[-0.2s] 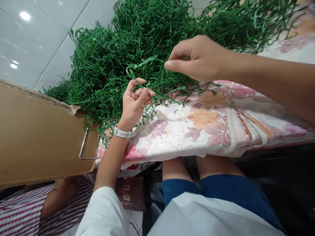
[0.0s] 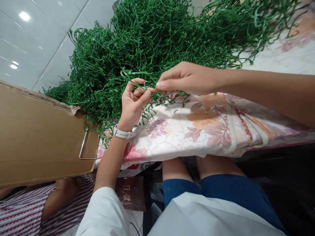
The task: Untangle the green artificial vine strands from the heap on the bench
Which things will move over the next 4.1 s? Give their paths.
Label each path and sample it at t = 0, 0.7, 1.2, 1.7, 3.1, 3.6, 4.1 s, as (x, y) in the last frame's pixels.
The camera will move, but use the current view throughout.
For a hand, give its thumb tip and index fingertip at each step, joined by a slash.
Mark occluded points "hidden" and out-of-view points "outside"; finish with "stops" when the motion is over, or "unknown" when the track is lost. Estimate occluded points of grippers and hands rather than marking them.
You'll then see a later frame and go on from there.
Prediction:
long green vine strand: (140, 79) (152, 89) (151, 78) (134, 52) hidden hidden hidden
left hand: (151, 91)/(142, 83) (158, 101)/(153, 91) (147, 87)/(146, 87) (122, 81)/(128, 81) (97, 110)/(85, 104) outside outside
right hand: (154, 88)/(162, 96) (160, 115)/(169, 116) (164, 118)/(167, 117) (165, 97)/(167, 96) (167, 85)/(162, 80) (157, 90)/(154, 80) (164, 83)/(155, 75)

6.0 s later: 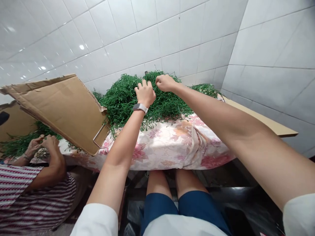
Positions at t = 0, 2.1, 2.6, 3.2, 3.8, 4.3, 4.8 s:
left hand: (152, 89)/(151, 84) (155, 105)/(156, 108) (145, 102)/(146, 99) (121, 100)/(122, 100) (113, 97)/(116, 96) (103, 94)/(105, 93) (111, 93)/(112, 94)

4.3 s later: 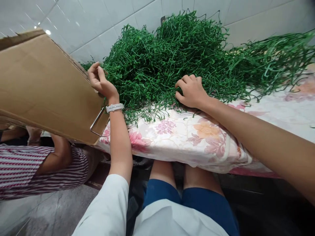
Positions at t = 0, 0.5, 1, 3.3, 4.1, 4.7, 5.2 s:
left hand: (90, 65)/(95, 64) (102, 64)/(104, 65) (129, 128)/(125, 125) (131, 115)/(124, 118) (177, 100)/(178, 95) (172, 104)/(177, 92) (184, 91)/(175, 96)
right hand: (176, 92)/(175, 88) (176, 93)/(176, 89) (175, 93)/(177, 89) (183, 90)/(186, 89) (192, 95)/(190, 89) (193, 94)/(199, 93) (197, 89)/(199, 91)

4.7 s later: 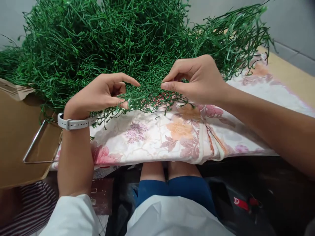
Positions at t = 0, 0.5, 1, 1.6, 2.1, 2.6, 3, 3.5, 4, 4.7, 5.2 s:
small tangled clump of green vines: (145, 96) (147, 94) (143, 95) (146, 98) (145, 109) (117, 97) (127, 108) (137, 118) (138, 119) (130, 115) (137, 117)
left hand: (135, 109)/(140, 90) (145, 91)/(137, 96) (145, 86)/(134, 91) (152, 93)/(135, 102) (160, 100)/(135, 111) (138, 99)/(133, 107) (140, 86)/(131, 96) (158, 105)/(151, 104) (160, 104)/(147, 108) (144, 97)/(135, 102) (156, 108)/(148, 103)
right hand: (158, 94)/(165, 90) (161, 86)/(164, 88) (158, 97)/(163, 95) (155, 98)/(162, 93) (155, 109)/(161, 106) (170, 95)/(183, 98) (175, 67)/(181, 70) (161, 101)/(154, 83) (159, 105)/(159, 104) (176, 74)/(183, 78) (164, 90)/(170, 90)

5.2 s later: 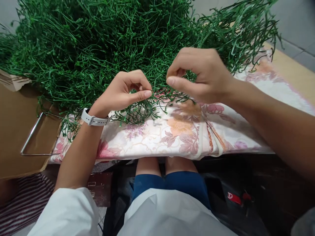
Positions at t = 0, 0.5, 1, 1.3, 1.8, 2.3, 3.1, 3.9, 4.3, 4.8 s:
left hand: (157, 100)/(148, 96) (160, 99)/(147, 98) (147, 97)/(141, 100) (147, 86)/(137, 89) (153, 97)/(142, 95) (165, 99)/(151, 100) (162, 102)/(149, 105) (164, 89)/(154, 92) (166, 91)/(151, 96) (146, 94)/(128, 95)
right hand: (166, 82)/(171, 83) (160, 96)/(166, 102) (167, 106)/(173, 112) (172, 70)/(181, 74) (182, 63)/(182, 58) (156, 108)/(154, 95) (165, 110)/(172, 110) (164, 78)/(170, 89) (156, 104)/(170, 107) (166, 116)/(178, 120)

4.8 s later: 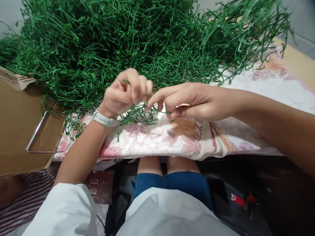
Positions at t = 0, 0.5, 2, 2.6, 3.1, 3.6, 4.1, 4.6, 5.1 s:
small tangled clump of green vines: (138, 115) (144, 116) (141, 117) (142, 116) (148, 114) (149, 116) (150, 113) (152, 118) (149, 124)
left hand: (148, 93)/(130, 95) (158, 87)/(145, 90) (160, 102)/(159, 97) (154, 94)/(154, 83) (156, 99)/(157, 80) (159, 98)/(158, 75) (160, 85)/(154, 77) (169, 115)/(160, 111) (162, 147)/(165, 132)
right hand: (168, 116)/(180, 120) (177, 57)/(189, 63) (169, 111)/(180, 112) (184, 62)/(190, 67) (165, 91)/(172, 92) (157, 107)/(161, 100) (158, 102)/(161, 97) (160, 99)/(165, 96) (169, 113)/(178, 114)

